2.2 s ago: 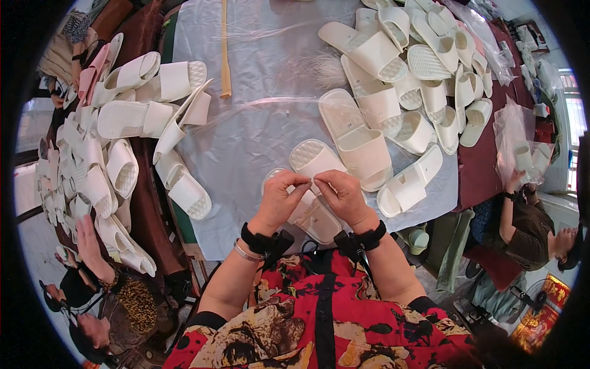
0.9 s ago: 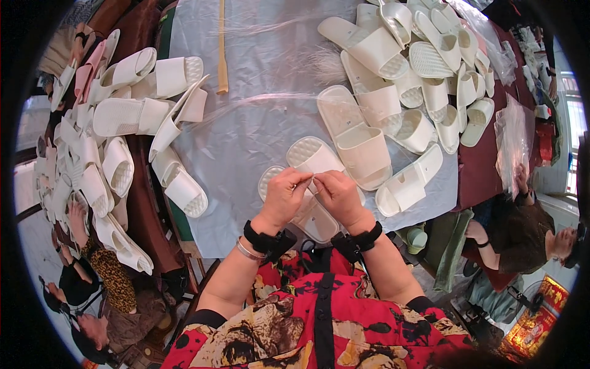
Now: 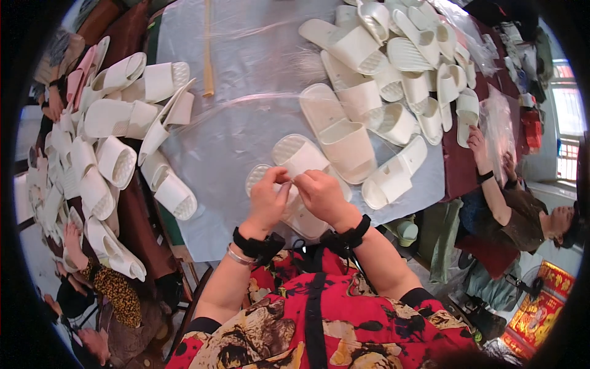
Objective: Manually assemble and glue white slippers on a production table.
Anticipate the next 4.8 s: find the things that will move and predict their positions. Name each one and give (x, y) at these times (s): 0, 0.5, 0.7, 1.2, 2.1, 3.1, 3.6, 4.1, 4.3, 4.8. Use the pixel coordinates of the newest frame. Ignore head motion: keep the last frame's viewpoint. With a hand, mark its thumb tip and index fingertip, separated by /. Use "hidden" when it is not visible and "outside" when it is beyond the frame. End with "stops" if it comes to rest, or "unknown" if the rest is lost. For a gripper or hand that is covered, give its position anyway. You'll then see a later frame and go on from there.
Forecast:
white slide slipper: (309, 161) (350, 127) (432, 76) (436, 104) (402, 142) stops
white slide slipper: (291, 205) (396, 196) (419, 160) hidden hidden hidden hidden hidden hidden hidden
thin clear plastic tie: (292, 180) (441, 180) (492, 130) hidden hidden hidden hidden hidden hidden hidden
left hand: (289, 184)/(285, 171) (246, 205)/(238, 196) (247, 230)/(241, 223) (275, 272)/(269, 268) (287, 278)/(294, 285) (254, 270)/(266, 262) (287, 264)/(292, 264) (257, 255)/(252, 257) (252, 247)/(237, 246) (256, 249)/(254, 246)
right hand: (301, 185)/(301, 183) (448, 175)/(449, 172) (506, 126)/(502, 123) (517, 69)/(511, 67) (450, 82)/(453, 80) (290, 274)/(278, 272) (283, 258)/(276, 257) (279, 259)/(274, 257) (275, 256)/(271, 254) (282, 241)/(277, 242)

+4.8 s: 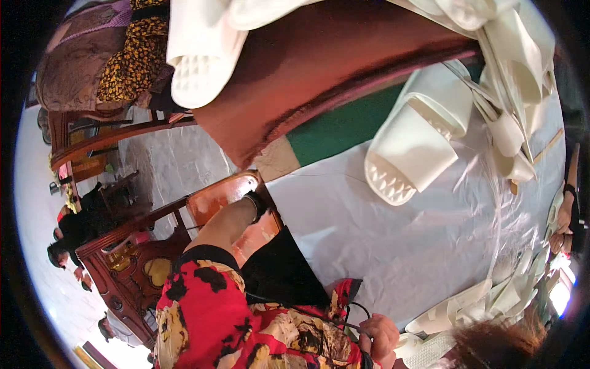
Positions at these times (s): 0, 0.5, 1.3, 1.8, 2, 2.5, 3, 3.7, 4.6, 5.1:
wooden chair with orange seat: (232, 212) (222, 198) (263, 253) (292, 285) (292, 285) (281, 242) (265, 249) hidden hidden hidden
left hand: (276, 199)/(277, 192) (285, 164)/(290, 154) (288, 172)/(300, 162) (253, 227)/(258, 229) (260, 244)/(258, 245) (260, 275)/(273, 278) (292, 279)/(304, 273) (288, 267)/(299, 266) (302, 134)/(305, 130) (314, 130)/(317, 123)
right hand: (364, 331)/(364, 331) (365, 329)/(373, 328) (259, 302)/(266, 299) (305, 312)/(305, 311) (300, 298)/(300, 296) (263, 248)/(268, 249) (246, 259)/(250, 254) (254, 256)/(256, 252) (332, 255)/(337, 252) (337, 255)/(343, 251)

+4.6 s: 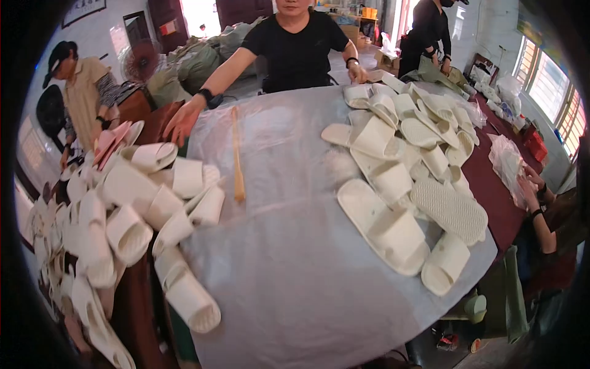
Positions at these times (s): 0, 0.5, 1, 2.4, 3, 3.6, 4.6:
white slide slipper, size 36: (187, 290) (187, 290) (187, 290) (196, 279) (295, 314) (330, 283) (334, 304)
white slide slipper, size 40: (189, 294) (189, 294) (189, 294) (204, 292) (213, 280) (207, 323) (285, 318)
left hand: (254, 341)/(253, 338) (254, 332)/(250, 328) outside/(251, 363) (214, 299)/(179, 274) (210, 277)/(184, 263) (185, 314)/(179, 301) (267, 316)/(263, 301)
right hand: (383, 326)/(381, 320) (383, 321)/(381, 315) (385, 333)/(381, 330) (358, 313)/(361, 309) (309, 324)/(312, 287) (351, 296)/(337, 274) (346, 317)/(342, 309)

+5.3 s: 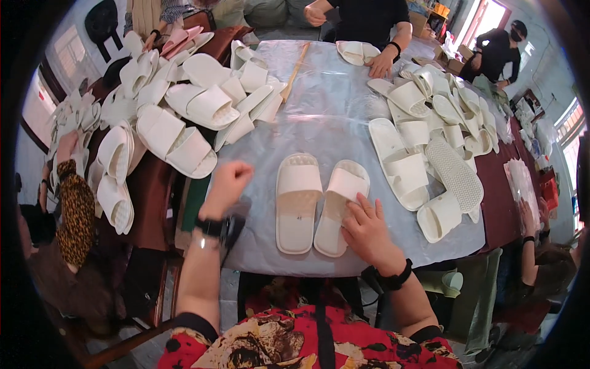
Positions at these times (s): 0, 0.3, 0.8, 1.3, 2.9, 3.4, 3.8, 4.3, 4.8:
white slide slipper, size 40: (298, 203) (298, 203) (298, 203) (298, 203) (292, 229) (295, 241) (313, 246) (320, 255) (320, 246)
thin clear plastic tie: (253, 166) (299, 251) (345, 236) hidden (326, 238) (326, 243) (326, 246) (327, 250) hidden
left hand: (252, 175)/(253, 173) (292, 263)/(297, 256) (309, 160)/(314, 148) (283, 130)/(273, 131) (297, 187)/(289, 156) (282, 201)/(276, 181) (293, 207)/(290, 188) (269, 213)/(275, 203) (268, 222)/(273, 216)
right hand: (344, 231)/(347, 221) (308, 263)/(307, 244) (346, 249)/(351, 241) (440, 257)/(449, 252) (325, 258)/(326, 255) (291, 248)/(294, 245) (300, 244)/(301, 242) (336, 267)/(339, 269) (298, 243)/(302, 243)

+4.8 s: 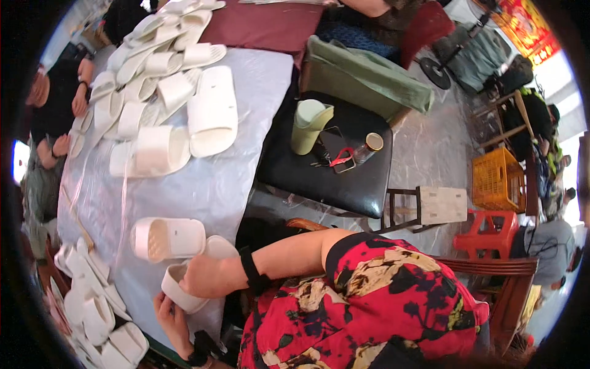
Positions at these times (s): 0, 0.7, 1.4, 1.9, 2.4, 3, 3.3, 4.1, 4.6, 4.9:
white slide slipper, size 36: (169, 238) (169, 238) (169, 238) (180, 224) (178, 218) (174, 222) stops
thin clear plastic tie: hidden hidden (191, 223) (164, 237) (160, 235) (146, 257) (150, 264) (157, 266) (164, 263) (165, 263)
left hand: (178, 303)/(174, 296) (128, 295)/(131, 294) (140, 244)/(142, 245) (151, 246)/(153, 247) (149, 242)/(150, 243) (134, 268)/(135, 269) (141, 268)/(140, 267) (158, 272)/(154, 271) (166, 268)/(163, 267) (166, 269)/(163, 269)
right hand: (198, 286)/(199, 282) (228, 338)/(217, 335) (199, 229)/(200, 228) (182, 238)/(185, 237) (174, 237)/(175, 234) (156, 250)/(153, 243) (157, 268)/(151, 264) (162, 261)/(157, 258) (169, 261)/(162, 258) (170, 262)/(165, 259)

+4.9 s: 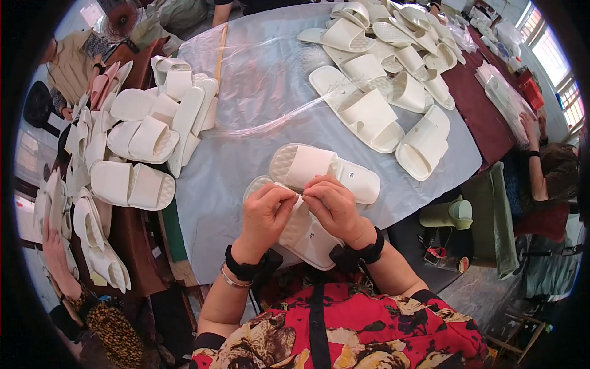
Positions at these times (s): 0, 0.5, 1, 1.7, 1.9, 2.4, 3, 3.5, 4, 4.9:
white slide slipper, size 36: (325, 173) (325, 173) (325, 173) (325, 173) (325, 173) (322, 172) (353, 122) (446, 72) hidden hidden
white slide slipper, size 40: (297, 227) (297, 227) (297, 227) (297, 227) (297, 227) (300, 224) (326, 177) (483, 93) (484, 104) (484, 104)
white slide slipper: (133, 185) (133, 185) (133, 185) (133, 185) (133, 185) (133, 185) (133, 185) (133, 184) (155, 175) (378, 125)
white slide slipper: (132, 190) (132, 190) (132, 190) (132, 190) (132, 190) (132, 190) (132, 190) (131, 190) (155, 189) (258, 201)
left hand: (293, 198)/(292, 195) (295, 201)/(294, 198) (297, 204)/(296, 200) (290, 200)/(289, 198) (288, 200)/(287, 197) (260, 207)/(254, 195) (152, 205)/(145, 203) (161, 191)/(145, 191) (182, 219)/(176, 200) (231, 217)/(222, 199)
right hand: (307, 199)/(308, 194) (307, 202)/(311, 196) (305, 204)/(309, 199) (302, 205)/(297, 194) (302, 205)/(296, 196) (326, 207)/(323, 174) (360, 161)/(349, 143) (441, 80)/(444, 72) (344, 172)/(343, 164) (415, 146)/(416, 138)

